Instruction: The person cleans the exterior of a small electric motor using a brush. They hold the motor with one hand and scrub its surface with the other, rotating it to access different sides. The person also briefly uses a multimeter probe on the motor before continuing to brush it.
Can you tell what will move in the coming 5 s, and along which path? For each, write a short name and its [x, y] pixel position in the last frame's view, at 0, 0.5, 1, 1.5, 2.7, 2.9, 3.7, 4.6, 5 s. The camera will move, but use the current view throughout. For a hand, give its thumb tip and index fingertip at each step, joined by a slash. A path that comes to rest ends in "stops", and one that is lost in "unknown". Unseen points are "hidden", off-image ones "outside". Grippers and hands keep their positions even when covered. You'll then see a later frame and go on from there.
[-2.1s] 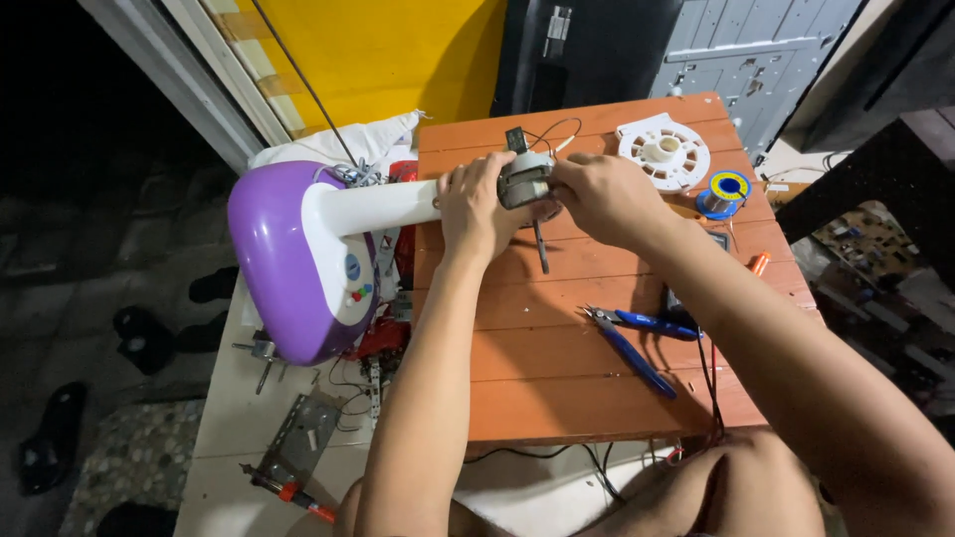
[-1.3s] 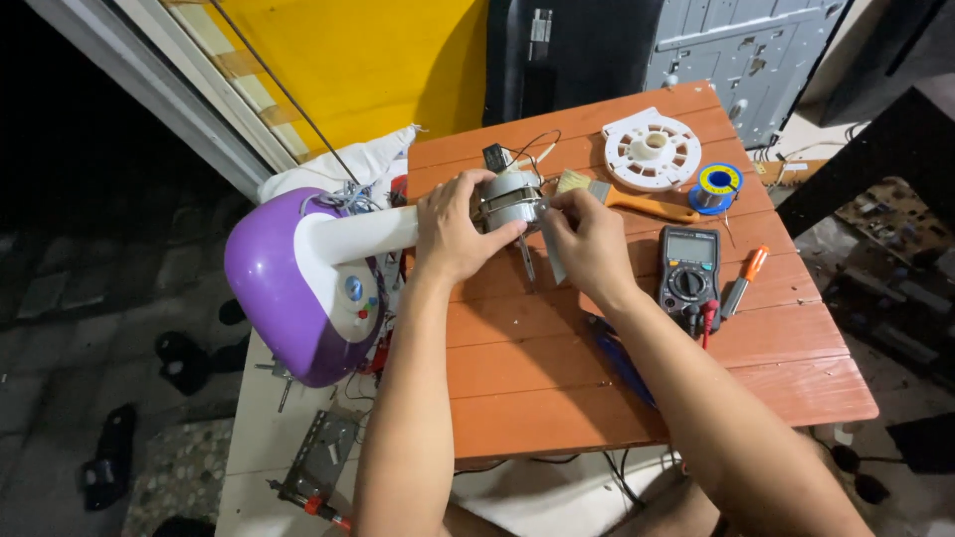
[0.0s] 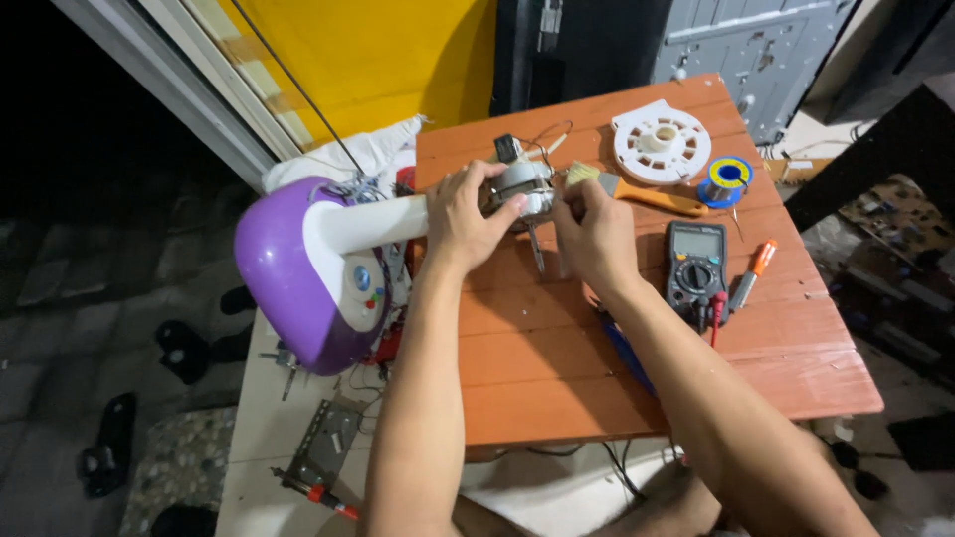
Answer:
purple and white desk fan with exposed motor: [367, 225] [364, 229] [363, 223] [366, 236] [373, 244] [370, 244] stops
thin flat metal blade: [561, 254] [561, 254] [574, 221] [556, 234] [559, 222] [565, 233] hidden [565, 238] [569, 221]
left hand: [525, 202]/[502, 173] [526, 202]/[503, 175] [527, 221]/[504, 163] [528, 211]/[502, 156] [536, 218]/[511, 166] [537, 218]/[510, 166] [531, 211]/[506, 163] [534, 210]/[506, 161] [533, 223]/[508, 166]
right hand: [554, 207]/[564, 200] [555, 212]/[561, 202] [587, 181]/[587, 175] [553, 193]/[562, 187] [564, 194]/[573, 191] [573, 200]/[583, 196] [551, 197]/[564, 192] [569, 200]/[580, 196] [575, 189]/[581, 183]

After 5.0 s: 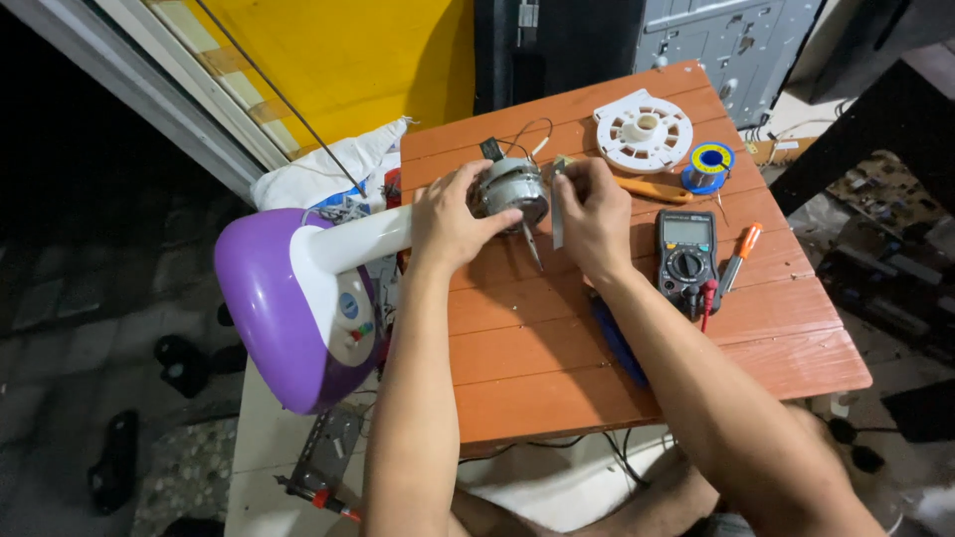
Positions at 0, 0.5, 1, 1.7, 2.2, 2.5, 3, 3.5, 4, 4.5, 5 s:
purple and white desk fan with exposed motor: [352, 243] [353, 240] [351, 238] [354, 240] [354, 234] [361, 226] [361, 219] stops
thin flat metal blade: [557, 213] [559, 240] [553, 240] [582, 178] [600, 164] [590, 146] [553, 184] [546, 191] hidden hidden hidden
left hand: [521, 217]/[492, 162] [525, 228]/[491, 171] [513, 225]/[490, 170] [524, 207]/[490, 179] [535, 206]/[491, 174] [543, 234]/[497, 170] [541, 229]/[496, 170] [540, 231]/[496, 166] [539, 230]/[496, 168] [531, 232]/[499, 166] [540, 229]/[498, 165]
right hand: [561, 181]/[567, 174] [541, 205]/[548, 200] [542, 204]/[546, 198] [589, 163]/[595, 156] [604, 148]/[622, 104] [611, 137]/[599, 114] [569, 186]/[564, 181] [570, 190]/[561, 197] [561, 196]/[564, 204] [563, 196]/[565, 208] [568, 197]/[576, 206]

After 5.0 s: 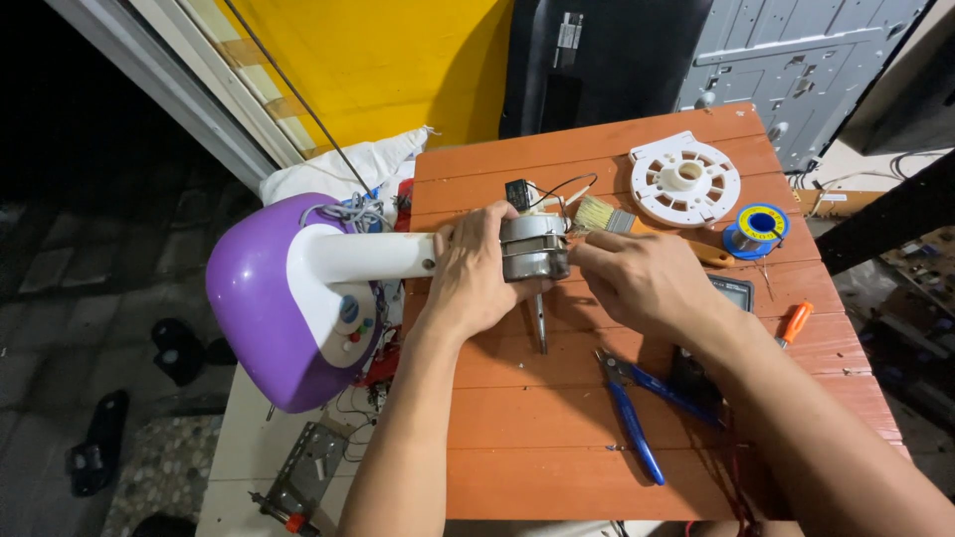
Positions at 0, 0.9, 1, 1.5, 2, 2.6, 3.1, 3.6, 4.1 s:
purple and white desk fan with exposed motor: [358, 257] [365, 262] [363, 265] [356, 276] stops
thin flat metal blade: hidden [569, 267] [568, 266] [584, 311] [576, 315] [577, 323] [576, 316] stops
left hand: [556, 290]/[516, 215] [551, 285]/[513, 217] [557, 287]/[512, 215] [543, 276]/[513, 222] stops
right hand: [591, 262]/[599, 273] [577, 275]/[588, 272] [577, 273]/[586, 274] [572, 268]/[574, 270] [569, 270]/[571, 273] [568, 281]/[569, 287] [565, 273]/[565, 281] [578, 263]/[577, 269] [576, 263]/[579, 267]

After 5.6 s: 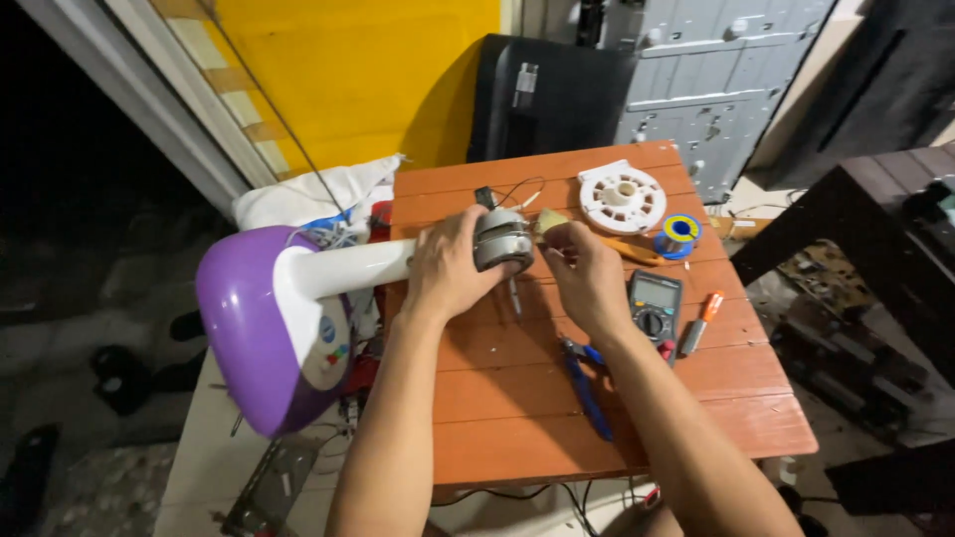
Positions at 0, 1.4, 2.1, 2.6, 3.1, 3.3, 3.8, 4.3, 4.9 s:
purple and white desk fan with exposed motor: [343, 268] [330, 270] hidden hidden [308, 293] [333, 269] stops
thin flat metal blade: [549, 248] hidden hidden hidden hidden [509, 244] hidden hidden hidden
right hand: [547, 251]/[547, 233] [504, 225]/[525, 242] [401, 277]/[390, 295] [553, 245]/[541, 260] [534, 226]/[523, 245] [525, 234]/[519, 238] [516, 238]/[529, 248] stops

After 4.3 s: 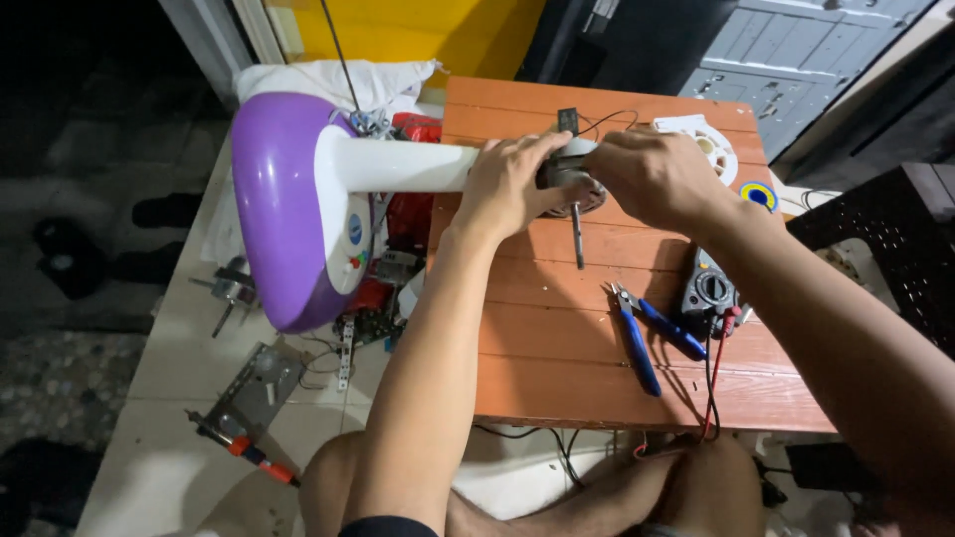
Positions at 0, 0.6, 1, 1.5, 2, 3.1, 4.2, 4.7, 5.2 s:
purple and white desk fan with exposed motor: [379, 166] [385, 165] [379, 165] [382, 165] [377, 165] [378, 166] [389, 157] [414, 148] [422, 147]
thin flat metal blade: hidden hidden hidden hidden hidden hidden [612, 171] [647, 185] [644, 169]
left hand: [583, 197]/[570, 138] [583, 196]/[571, 137] [583, 197]/[571, 138] [575, 193]/[570, 137] [586, 197]/[571, 138] [576, 198]/[568, 143] [603, 199]/[575, 136] [594, 217]/[573, 137] [587, 212]/[575, 136]
right hand: [595, 164]/[604, 176] [600, 169]/[606, 184] [592, 168]/[605, 181] [591, 181]/[604, 196] [592, 158]/[615, 184] [592, 157]/[606, 180] [624, 173]/[620, 155] [652, 156]/[657, 141] [644, 172]/[640, 157]

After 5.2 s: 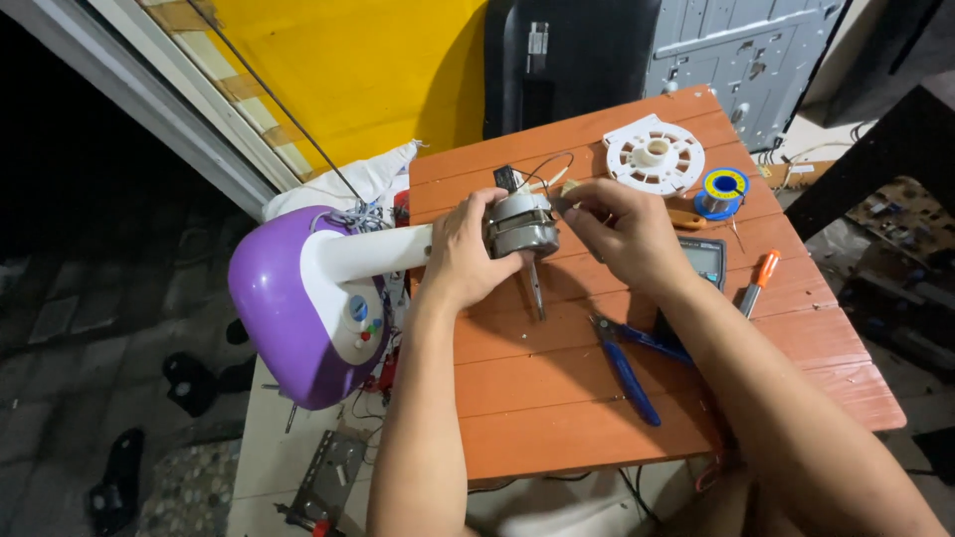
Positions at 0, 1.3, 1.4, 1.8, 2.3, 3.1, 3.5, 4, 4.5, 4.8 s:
purple and white desk fan with exposed motor: [366, 254] [354, 268] [353, 270] [355, 270] [353, 269] [355, 293] stops
thin flat metal blade: [571, 209] hidden hidden hidden hidden [542, 227] [548, 224] [547, 225] [539, 224] [531, 231]
right hand: [573, 211]/[563, 199] [525, 232]/[532, 233] [529, 240]/[536, 239] [524, 243]/[531, 242] [541, 253]/[549, 259] [545, 245]/[551, 234] [555, 239]/[560, 228] [551, 240]/[552, 225] [552, 237]/[555, 226] [543, 247]/[546, 239]

